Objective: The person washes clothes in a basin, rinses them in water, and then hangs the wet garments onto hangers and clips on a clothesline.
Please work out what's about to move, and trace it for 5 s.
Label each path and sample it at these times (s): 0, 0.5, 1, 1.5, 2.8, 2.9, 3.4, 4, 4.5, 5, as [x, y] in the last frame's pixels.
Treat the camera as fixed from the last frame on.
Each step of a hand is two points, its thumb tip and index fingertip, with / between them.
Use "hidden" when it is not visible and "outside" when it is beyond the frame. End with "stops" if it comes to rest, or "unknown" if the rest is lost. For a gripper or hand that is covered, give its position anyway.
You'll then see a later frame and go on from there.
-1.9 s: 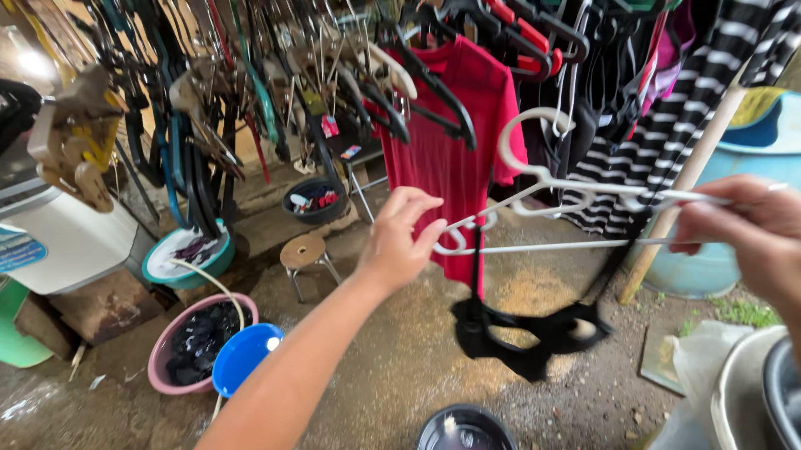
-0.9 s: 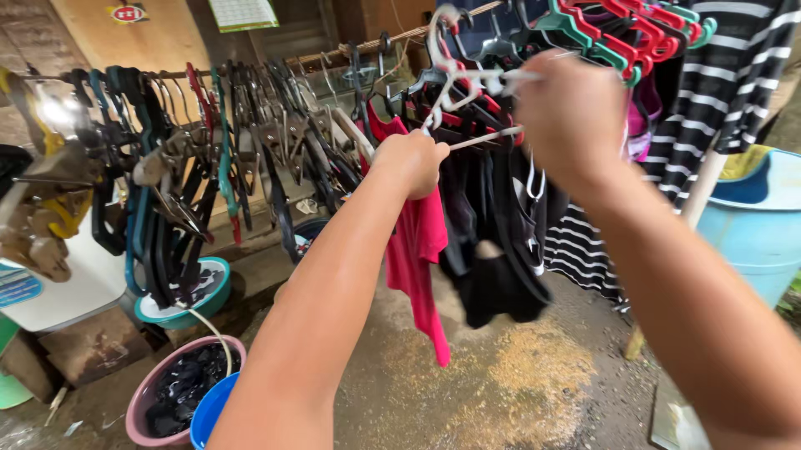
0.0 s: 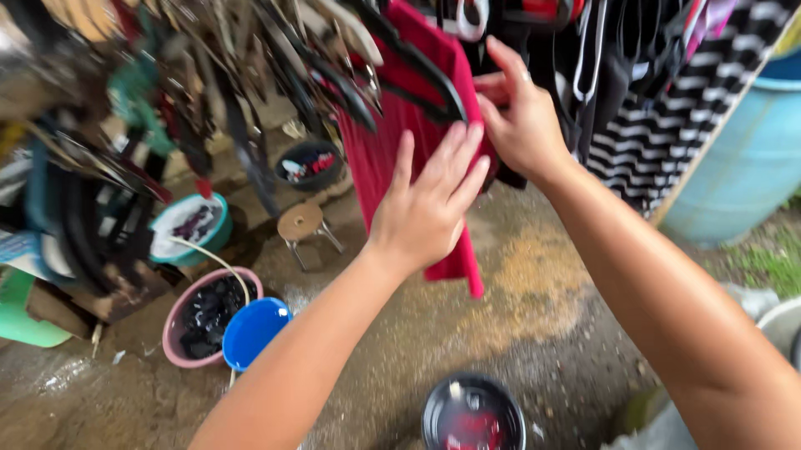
dark red underwear: [473, 431] [473, 431] [473, 431] [474, 449] [468, 410] [468, 414] [448, 397] [454, 407] [482, 444] outside
dark red underwear: hidden hidden hidden hidden hidden hidden outside [483, 445] [490, 438] outside
left hand: [456, 209]/[473, 163] [452, 364]/[464, 328] [457, 439]/[453, 410] outside/[459, 445] [446, 413]/[439, 412] [448, 414]/[440, 411] [443, 416]/[440, 398] [452, 420]/[448, 407] [468, 431]/[450, 406] outside/[451, 444]
right hand: [481, 105]/[493, 47] [500, 362]/[499, 332] [493, 429]/[485, 411] [467, 422]/[472, 417] [489, 436]/[489, 429] [490, 440]/[489, 437] outside outside/[482, 447] [491, 447]/[488, 430] outside

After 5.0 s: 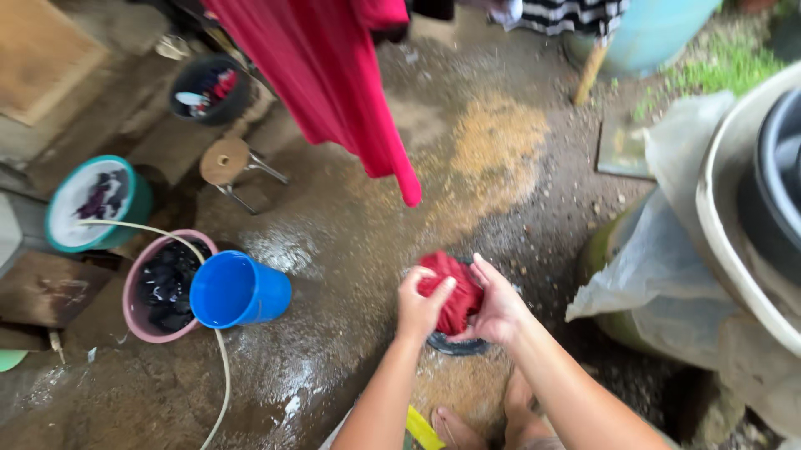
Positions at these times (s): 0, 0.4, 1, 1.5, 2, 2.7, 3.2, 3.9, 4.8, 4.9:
dark red underwear: [444, 290] [428, 302] [399, 294] [304, 328] outside outside [192, 424] [300, 328] [273, 316] [245, 376]
dark red underwear: [461, 297] [435, 306] [383, 317] [326, 330] outside outside [213, 400] [299, 412] [228, 430] [243, 431]
left hand: [450, 280]/[435, 275] [409, 272]/[427, 272] [397, 264]/[411, 261] [264, 305]/[297, 285] outside/[75, 431] [103, 420]/[133, 366] [160, 382]/[192, 320] [309, 373]/[303, 336] [154, 359]/[178, 340] [177, 362]/[196, 324]
right hand: [479, 265]/[462, 271] [430, 259]/[437, 268] [393, 286]/[407, 286] [289, 322]/[294, 284] [130, 400]/[116, 386] outside [241, 384]/[211, 353] [303, 273]/[278, 256] [373, 204]/[387, 177] [293, 266]/[308, 291]

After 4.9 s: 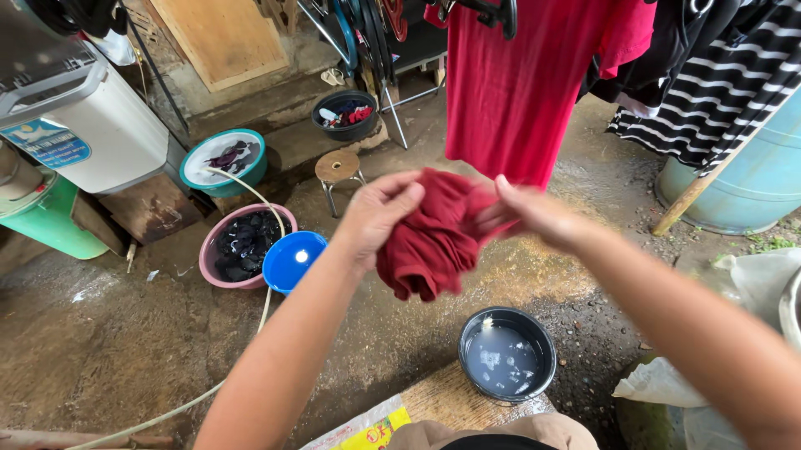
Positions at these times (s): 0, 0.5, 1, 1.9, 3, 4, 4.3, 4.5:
dark red underwear: [448, 219] [447, 212] [489, 229] [350, 267] [317, 124] [319, 172] stops
dark red underwear: [419, 260] [420, 312] [331, 238] [321, 280] [304, 181] [301, 136] [327, 187] [335, 196]
left hand: [418, 191]/[426, 181] [444, 277]/[436, 213] [417, 251]/[410, 235] [361, 199]/[360, 177] [297, 76]/[306, 87] [299, 32]/[286, 22] [306, 118]/[305, 103] [313, 178]/[309, 158]
right hand: [496, 172]/[471, 208] [452, 146]/[441, 137] [537, 164]/[541, 149] [375, 191]/[370, 188] outside [338, 57]/outside [350, 146]/[344, 143] [364, 120]/[365, 127]

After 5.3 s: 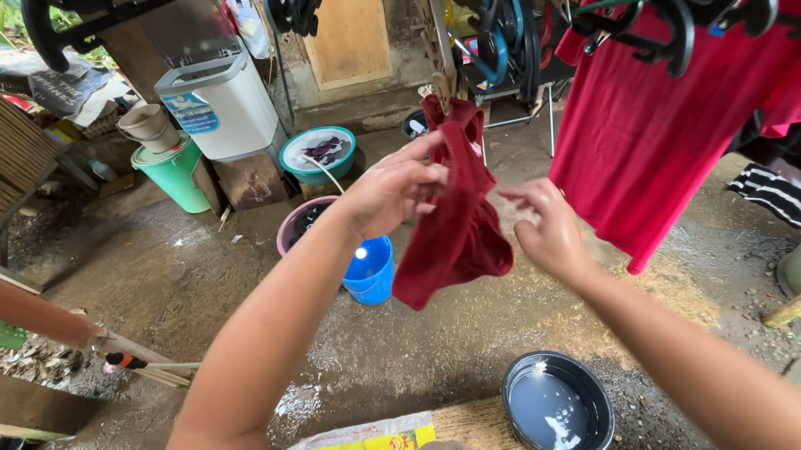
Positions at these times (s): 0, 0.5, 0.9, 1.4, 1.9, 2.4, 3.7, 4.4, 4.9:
dark red underwear: [453, 231] [478, 239] [450, 280] [460, 291] [467, 296] [434, 339] [400, 265] [362, 162] [361, 202]
beige clip hanger: [441, 50] [441, 50] [441, 50] [441, 50] [441, 50] [441, 50] [441, 50] outside outside
left hand: [433, 172]/[446, 132] [463, 214]/[477, 183] [430, 274]/[405, 252] [405, 261]/[412, 254] [394, 279]/[393, 264] [368, 250]/[378, 247] [343, 261]/[327, 265] [363, 119]/[370, 118] [355, 167]/[365, 165]
right hand: [525, 221]/[505, 196] [496, 237]/[508, 222] [498, 259]/[468, 259] [517, 350]/[498, 311] [536, 332]/[538, 331] [514, 436]/[512, 411] [405, 211]/[400, 196] [384, 10]/[389, 13] outside

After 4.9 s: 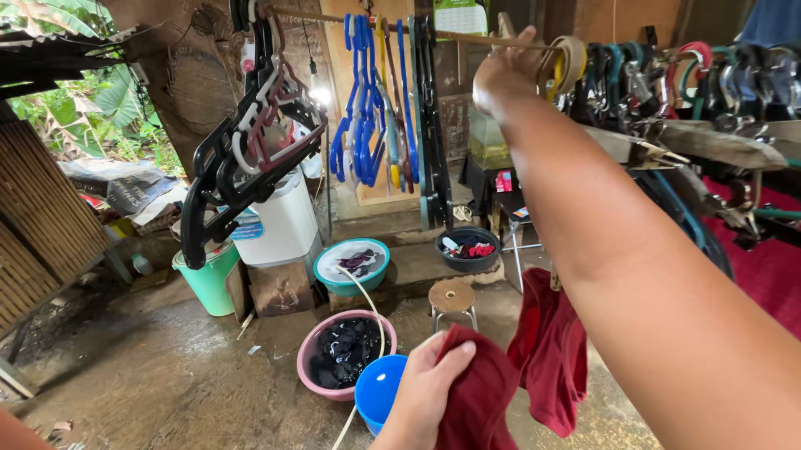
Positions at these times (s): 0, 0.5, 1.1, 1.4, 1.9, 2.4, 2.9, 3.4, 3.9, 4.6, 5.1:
dark red underwear: [476, 394] [458, 420] [456, 311] [469, 306] [460, 312] [458, 311] [443, 291] [489, 283] [536, 318] [495, 316] [509, 315]
beige clip hanger: [532, 87] [642, 146] [638, 134] [647, 130] [615, 135] [612, 131] [624, 140] [584, 173] [547, 201] [526, 204] [533, 204]
left hand: [470, 349]/[479, 346] [453, 354]/[462, 355] [420, 245]/[431, 251] [435, 221]/[436, 229] [437, 238]/[428, 240] [434, 242]/[425, 243] [414, 218]/[404, 220] [467, 215]/[465, 223] [525, 238]/[530, 244] [484, 223]/[488, 230] [509, 226]/[515, 229]
right hand: [502, 83]/[518, 30] [476, 146]/[478, 140] [427, 179]/[434, 174] [427, 197]/[436, 191] [430, 198]/[439, 192] [439, 200]/[453, 189] [694, 137]/[696, 104] [690, 183]/[709, 109] [569, 233]/[570, 206] [529, 203]/[529, 200] [535, 213]/[547, 207]

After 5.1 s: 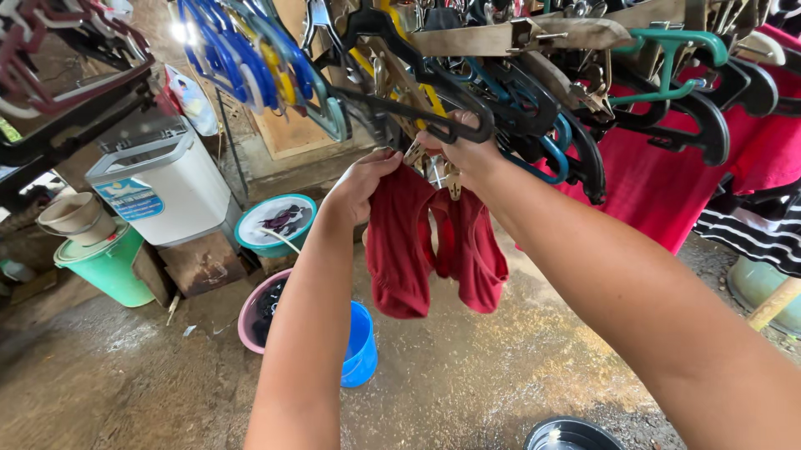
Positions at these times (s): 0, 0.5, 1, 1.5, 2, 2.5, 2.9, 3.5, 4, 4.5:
dark red underwear: [476, 250] [476, 250] [476, 250] [476, 250] [476, 250] [476, 250] [476, 250] [424, 315] [422, 253] [552, 371]
dark red underwear: [400, 240] [407, 233] [420, 240] [411, 254] [411, 254] [411, 254] [411, 254] [389, 275] [371, 245] [510, 368]
beige clip hanger: [419, 125] [420, 116] [413, 115] [416, 101] [390, 91] [382, 106] [379, 105] [386, 84] [345, 55] [476, 244]
black plastic hangers: [407, 81] [407, 81] [407, 81] [389, 56] [322, 75] [294, 89] [280, 79] [250, 67] [234, 73] [306, 66]
bunch of mostly blue hangers: [257, 63] [257, 63] [257, 63] [257, 63] [257, 63] [196, 64] [155, 68] [181, 65] [190, 65] [199, 47]
left hand: [397, 151]/[406, 154] [401, 143]/[411, 143] [414, 141]/[417, 140] [387, 112]/[379, 79] [302, 90]/[320, 84] [336, 94]/[351, 96] [333, 86]/[362, 97] [287, 87]/[304, 90] [281, 91]/[289, 89] [344, 123]/[354, 126]
right hand: [422, 134]/[433, 126] [423, 137]/[428, 124] [430, 152]/[430, 139] [421, 157]/[439, 124] [421, 140]/[411, 131] [381, 150]/[391, 142] [381, 143]/[383, 138] [379, 166]/[401, 132] [378, 91]/[380, 90] [540, 284]/[532, 272]

